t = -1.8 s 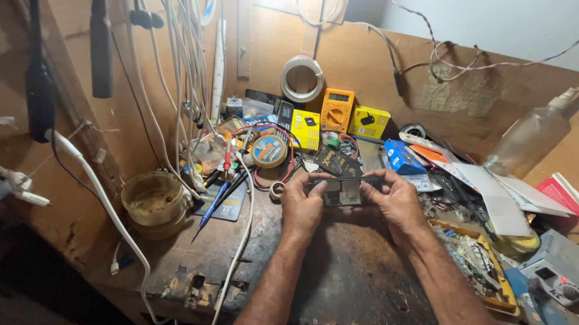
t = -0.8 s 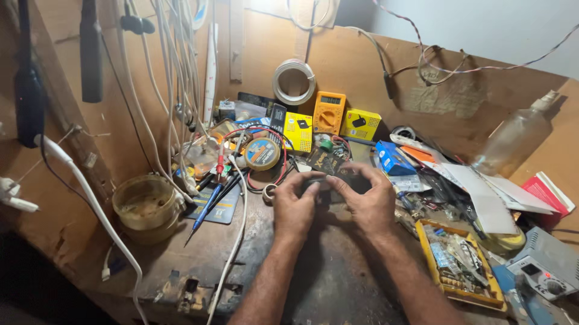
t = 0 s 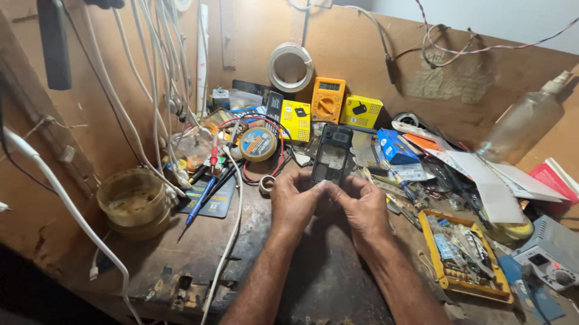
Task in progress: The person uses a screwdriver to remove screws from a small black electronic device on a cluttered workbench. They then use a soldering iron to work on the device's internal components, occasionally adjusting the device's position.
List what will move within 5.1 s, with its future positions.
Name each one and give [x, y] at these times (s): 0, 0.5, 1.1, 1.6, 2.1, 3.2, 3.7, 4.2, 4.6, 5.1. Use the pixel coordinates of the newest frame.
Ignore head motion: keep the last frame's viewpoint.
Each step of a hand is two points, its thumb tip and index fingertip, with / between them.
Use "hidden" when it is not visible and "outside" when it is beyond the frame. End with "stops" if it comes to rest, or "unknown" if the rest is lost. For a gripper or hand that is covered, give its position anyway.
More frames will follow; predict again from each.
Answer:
small black mobile phone with open back: [331, 161] [329, 165] [323, 164] [325, 184] [330, 175] [328, 168] [328, 167] [329, 176] [330, 178] [339, 192]
left hand: [324, 182]/[320, 176] [327, 189]/[317, 173] [319, 171]/[318, 161] [322, 151]/[322, 144] [327, 154]/[329, 142] [316, 157]/[313, 149] [316, 159]/[312, 152] [319, 163]/[320, 159] [325, 158]/[325, 153] [337, 167]/[332, 165]
right hand: [326, 186]/[327, 182] [330, 190]/[330, 182] [333, 187]/[334, 178] [334, 174]/[336, 178] [344, 167]/[347, 169] [339, 170]/[351, 150] [337, 171]/[346, 149] [335, 168]/[341, 162] [338, 165]/[342, 166] [410, 161]/[405, 167]

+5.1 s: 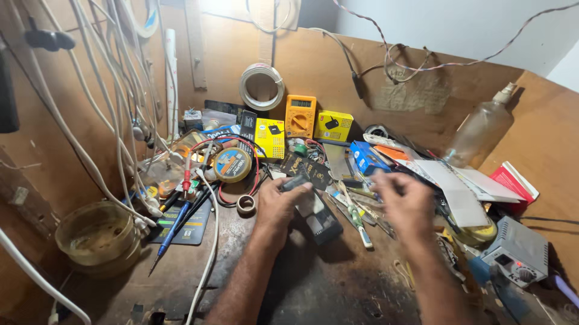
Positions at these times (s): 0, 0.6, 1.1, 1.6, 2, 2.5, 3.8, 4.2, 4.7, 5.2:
small black mobile phone with open back: [311, 210] [316, 217] [314, 217] [309, 216] [310, 215] [310, 215] [304, 203] [299, 202] [304, 206] [308, 191]
left hand: [307, 186]/[303, 183] [310, 190]/[309, 184] [311, 190]/[310, 182] [302, 189]/[303, 179] [301, 186]/[302, 177] [299, 187]/[304, 178] [298, 182]/[303, 179] [292, 181]/[297, 177] [297, 184]/[298, 179] [279, 174]/[280, 172]
right hand: [376, 175]/[372, 181] [325, 200]/[327, 205] [323, 203]/[324, 205] [320, 201]/[319, 202] [330, 200]/[321, 201] [328, 203]/[321, 202] [304, 191]/[309, 186] [303, 192]/[307, 185] [312, 201]/[314, 195] [339, 184]/[326, 195]

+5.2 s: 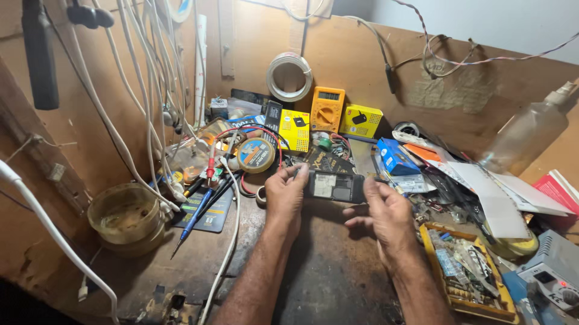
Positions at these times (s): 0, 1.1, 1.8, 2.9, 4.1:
small black mobile phone with open back: [335, 187] [336, 208] [340, 221] [341, 225] [338, 234]
left hand: [305, 167]/[306, 165] [328, 182]/[324, 172] [336, 189]/[334, 185] [334, 197]/[335, 195] [329, 203]/[328, 198]
right hand: [369, 183]/[354, 192] [412, 189]/[410, 191] [407, 208]/[408, 201] [394, 192]/[401, 193] [343, 213]/[353, 213]

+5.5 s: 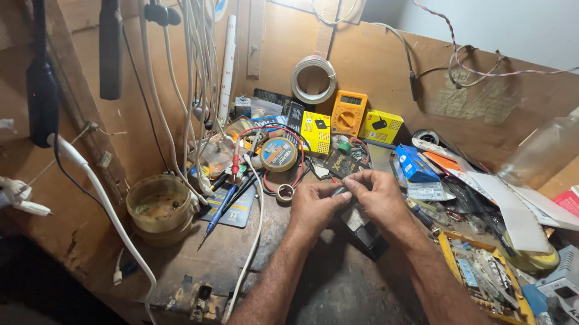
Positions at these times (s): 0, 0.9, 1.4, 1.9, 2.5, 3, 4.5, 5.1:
small black mobile phone with open back: [358, 223] [360, 221] [361, 223] [361, 223] [362, 223] [361, 223] [351, 212] [351, 212]
thin yellow screwdriver: hidden hidden hidden hidden hidden [443, 183] [358, 176] [357, 177]
right hand: [347, 181]/[345, 184] [362, 174]/[357, 172] [477, 168]/[472, 168] [426, 195]/[430, 191] [442, 214]/[434, 208] [461, 184]/[464, 177] [370, 170]/[383, 155] [369, 170]/[381, 154]

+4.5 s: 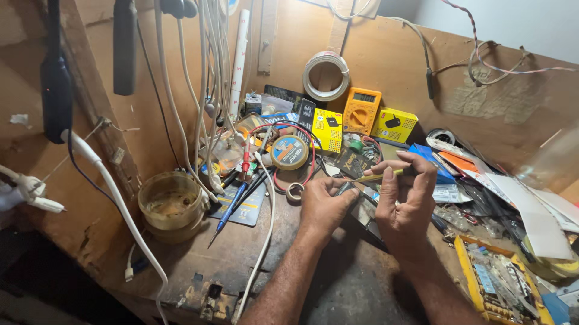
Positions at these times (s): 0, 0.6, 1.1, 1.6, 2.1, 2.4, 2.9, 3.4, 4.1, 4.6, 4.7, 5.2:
thin yellow screwdriver: [374, 177] [373, 178] [367, 172] [368, 166] [367, 167] [367, 163] [365, 166] stops
right hand: [387, 171]/[401, 156] [385, 171]/[399, 155] [364, 164]/[381, 153] [362, 166]/[378, 152] [365, 164]/[384, 159] [366, 169]/[373, 156] [361, 167]/[375, 154] [359, 167]/[372, 153] [364, 170]/[373, 161] [358, 173]/[373, 164] stops

